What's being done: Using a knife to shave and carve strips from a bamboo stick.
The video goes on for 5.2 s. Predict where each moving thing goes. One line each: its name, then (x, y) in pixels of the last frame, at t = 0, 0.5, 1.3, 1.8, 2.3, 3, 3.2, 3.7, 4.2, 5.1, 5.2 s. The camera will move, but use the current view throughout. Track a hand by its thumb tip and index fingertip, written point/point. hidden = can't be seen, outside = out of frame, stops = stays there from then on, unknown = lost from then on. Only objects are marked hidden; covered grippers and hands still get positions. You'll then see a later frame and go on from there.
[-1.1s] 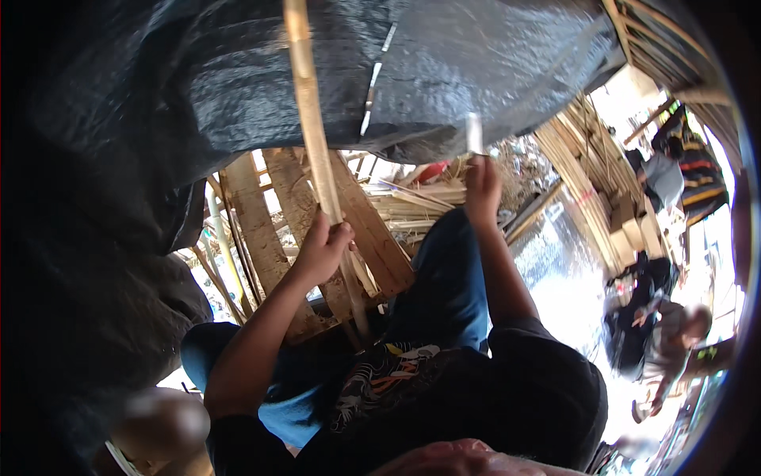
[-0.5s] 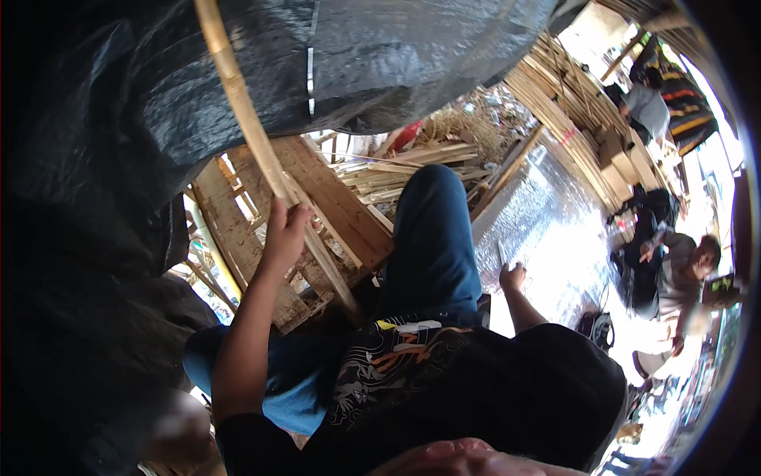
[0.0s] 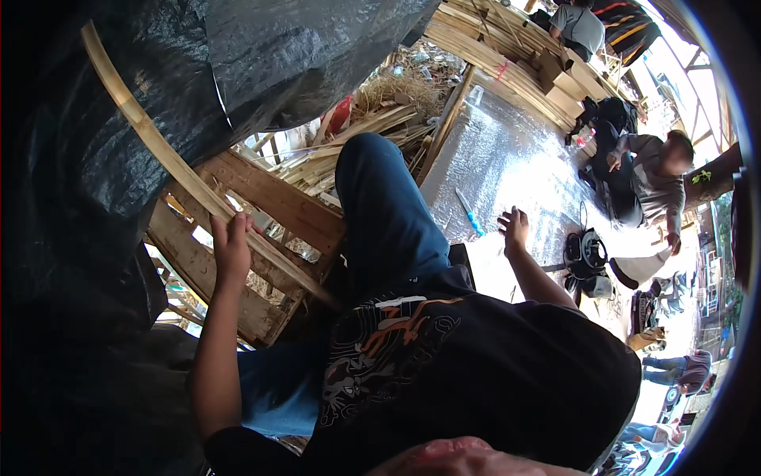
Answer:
long bamboo strip: (196, 188) (183, 191) (186, 174) (198, 154) (178, 157) (199, 141) (187, 159) (190, 178) (186, 180) (170, 171) (174, 167)
blue-handled knife: (470, 213) (461, 213) (207, 179) hidden hidden hidden (152, 132) (173, 138) (174, 163) (178, 28) (212, 37)
left hand: (238, 213)/(235, 211) (239, 234)/(238, 230) (228, 201)/(233, 201) (246, 168)/(237, 164) (247, 177)/(249, 177) (249, 178)/(246, 172) (238, 206)/(240, 204) (230, 202)/(235, 211) (225, 204)/(231, 213) (228, 211)/(233, 217) (229, 215)/(234, 217)
right hand: (512, 206)/(509, 208) (461, 222)/(474, 212) (207, 181)/(211, 167) (204, 177)/(212, 156) (195, 182)/(198, 161) (209, 149)/(210, 133) (191, 188)/(193, 171) (180, 151)/(191, 122) (175, 161)/(184, 134) (176, 34)/(204, 28) (204, 48)/(230, 47)

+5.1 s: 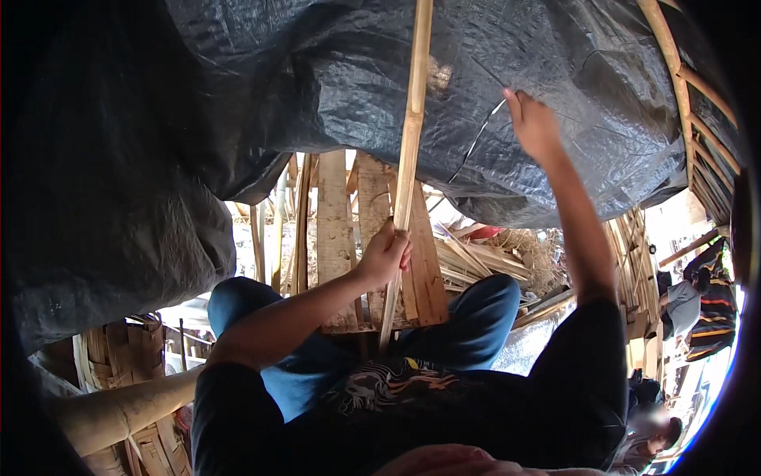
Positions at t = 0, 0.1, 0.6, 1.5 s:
long bamboo strip: (408, 164) (412, 164) (374, 166) (400, 169)
blue-handled knife: (504, 88) (518, 126) (487, 226) (464, 222)
left hand: (413, 236)/(410, 242) (409, 238)/(409, 242) (376, 257)/(374, 240) (395, 139)/(378, 123)
right hand: (507, 98)/(516, 111) (514, 133)/(517, 146) (488, 227)/(472, 227) (467, 222)/(454, 235)

